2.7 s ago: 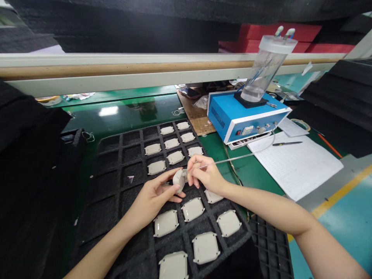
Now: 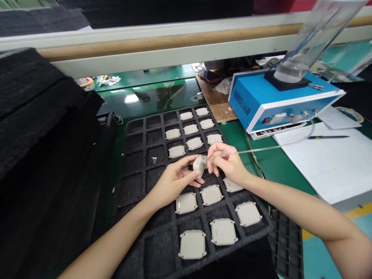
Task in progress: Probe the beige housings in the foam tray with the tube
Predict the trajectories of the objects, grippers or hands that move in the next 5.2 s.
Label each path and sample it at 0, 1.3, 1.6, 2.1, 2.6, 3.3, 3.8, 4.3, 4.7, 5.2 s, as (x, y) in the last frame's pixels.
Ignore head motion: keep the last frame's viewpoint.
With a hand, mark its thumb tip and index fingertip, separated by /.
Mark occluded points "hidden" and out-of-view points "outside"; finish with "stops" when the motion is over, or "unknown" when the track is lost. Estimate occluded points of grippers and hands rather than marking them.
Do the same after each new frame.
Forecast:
thin clear probe tube: (264, 149) (249, 153) (250, 153) (250, 152) (262, 150) stops

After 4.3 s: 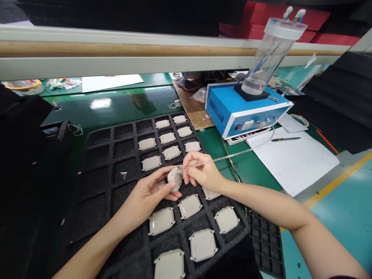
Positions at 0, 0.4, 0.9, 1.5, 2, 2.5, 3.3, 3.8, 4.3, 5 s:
beige watch housing: (174, 180) (175, 180) (175, 179) (169, 177) (165, 179) (168, 178) (157, 189) (156, 191) stops
beige watch housing: (182, 172) (182, 172) (182, 172) (182, 172) (182, 172) (182, 172) (182, 172) (183, 173) (171, 166) (172, 169)
thin clear probe tube: (235, 154) (235, 154) (235, 154) (240, 161) (234, 167) (236, 167) (242, 165) (249, 166) (247, 166) (244, 166)
left hand: (179, 181)/(180, 169) (179, 180)/(179, 168) (179, 181)/(179, 169) (170, 176)/(176, 168) (170, 179)/(174, 175) (173, 182)/(174, 177) (154, 176)/(159, 168) (178, 180)/(184, 169) (174, 168)/(173, 163) (175, 173)/(174, 164)
right hand: (188, 172)/(186, 169) (188, 172)/(186, 168) (188, 172)/(185, 169) (185, 159)/(186, 148) (174, 176)/(175, 175) (179, 175)/(176, 175) (184, 166)/(183, 166) (192, 154)/(191, 155) (188, 164)/(187, 164) (187, 169)/(185, 169)

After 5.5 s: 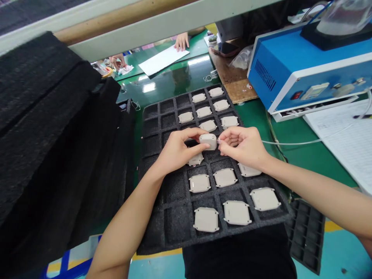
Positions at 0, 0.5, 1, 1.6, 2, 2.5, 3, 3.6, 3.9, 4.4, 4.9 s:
beige watch housing: (196, 159) (196, 159) (196, 159) (191, 160) (188, 161) (134, 132) (131, 134) (163, 129) (174, 138) (168, 142) (168, 142)
beige watch housing: (208, 142) (205, 145) (207, 132) (219, 148) stops
thin clear probe tube: (299, 143) (297, 143) (303, 143) (311, 146) (306, 148) hidden hidden (291, 146) stops
left hand: (210, 145)/(210, 137) (209, 150)/(209, 140) (208, 137)/(205, 126) (218, 151)/(225, 146) (195, 170)/(203, 148) (149, 121)/(144, 129) (133, 128)/(137, 127) (176, 133)/(169, 126) (185, 141)/(184, 133) stops
right hand: (219, 145)/(220, 145) (214, 149)/(218, 142) (219, 136)/(221, 133) (230, 126)/(231, 130) (216, 141)/(221, 143) (173, 143)/(175, 144) (166, 138)/(166, 140) (192, 115)/(194, 111) (191, 128)/(186, 126) (186, 134)/(182, 135) (186, 138)/(178, 132)

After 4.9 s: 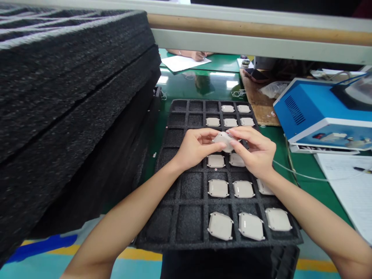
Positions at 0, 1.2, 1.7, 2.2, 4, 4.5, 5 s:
beige watch housing: (224, 142) hidden outside hidden hidden hidden hidden
thin clear probe tube: (311, 177) (311, 177) (311, 177) (311, 177) (295, 161) (317, 164) (338, 167)
left hand: (228, 146)/(226, 138) (219, 137)/(213, 137) unknown

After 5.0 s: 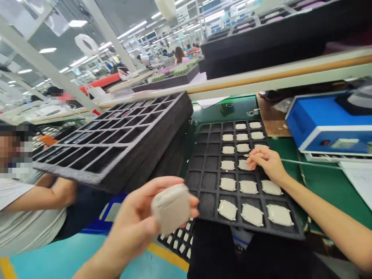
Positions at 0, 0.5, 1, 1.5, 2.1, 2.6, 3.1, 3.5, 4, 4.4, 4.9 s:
beige watch housing: (171, 208) (232, 146) (232, 157) (242, 160) (236, 157) (241, 162) stops
thin clear probe tube: (311, 164) (327, 172) (308, 165) (320, 167) (311, 167) (287, 166) (282, 165) (282, 165) (283, 165) (284, 165) (296, 166)
left hand: (157, 246)/(183, 192) (232, 147)/(232, 138) (234, 153)/(238, 158) (249, 161)/(250, 155) (242, 164)/(241, 154) (244, 168)/(247, 156) stops

